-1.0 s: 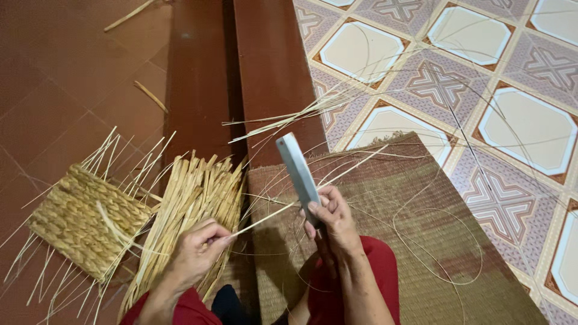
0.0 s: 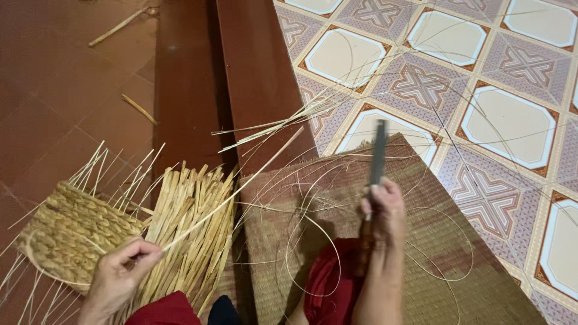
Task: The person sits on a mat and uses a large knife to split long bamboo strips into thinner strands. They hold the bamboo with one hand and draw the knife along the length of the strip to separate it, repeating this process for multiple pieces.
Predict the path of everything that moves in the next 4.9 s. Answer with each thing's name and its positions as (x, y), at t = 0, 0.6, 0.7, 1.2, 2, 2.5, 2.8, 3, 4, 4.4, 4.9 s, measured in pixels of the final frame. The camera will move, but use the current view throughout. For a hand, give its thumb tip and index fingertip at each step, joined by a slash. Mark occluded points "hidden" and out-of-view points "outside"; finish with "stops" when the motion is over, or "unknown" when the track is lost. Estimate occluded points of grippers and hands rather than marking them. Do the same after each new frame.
large knife with wooden handle: (376, 179) (251, 235) (263, 225) (348, 215) (246, 248) (245, 249) (265, 231) (267, 228) (264, 229) (248, 238) (251, 234)
long thin bamboo strip: (181, 237) (229, 236) (236, 232) (203, 233) (261, 225) (262, 222) (242, 243) (235, 247) (225, 253) (202, 265) (226, 251)
left hand: (162, 255)/(165, 256) (226, 241)/(227, 239) (224, 240)/(224, 238) (187, 242)/(191, 241) (234, 253)/(234, 252) (234, 257)/(235, 256) (225, 262)/(225, 263) (210, 267)/(211, 267) (206, 269)/(211, 267) (203, 267)/(210, 248) (217, 258)/(221, 260)
right hand: (370, 187)/(372, 178) (259, 241)/(251, 223) (270, 234)/(264, 219) (354, 194)/(341, 176) (251, 256)/(247, 240) (251, 256)/(248, 239) (268, 240)/(265, 225) (273, 234)/(270, 217) (267, 236)/(265, 218) (251, 247)/(250, 228) (254, 242)/(254, 226)

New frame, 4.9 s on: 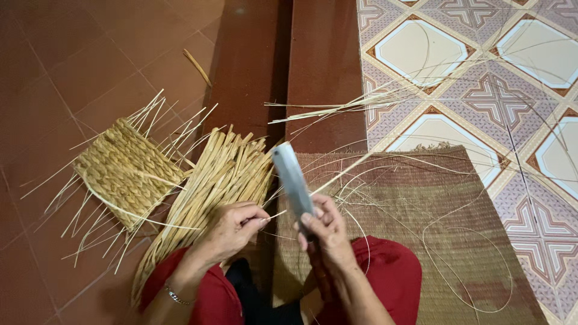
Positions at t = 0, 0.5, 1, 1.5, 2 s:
large knife with wooden handle: (302, 207) (316, 203) (315, 203) (339, 196) (391, 184)
long thin bamboo strip: (274, 216) (243, 222) (191, 235) (190, 231) (228, 214)
left hand: (264, 220)/(267, 223) (255, 221)/(262, 214) (264, 219)/(268, 218) (245, 222)/(251, 222) (220, 218)/(227, 216)
right hand: (304, 215)/(305, 200) (315, 211)/(318, 194) (316, 210)/(318, 194) (340, 203)/(343, 186) (391, 190)/(395, 176)

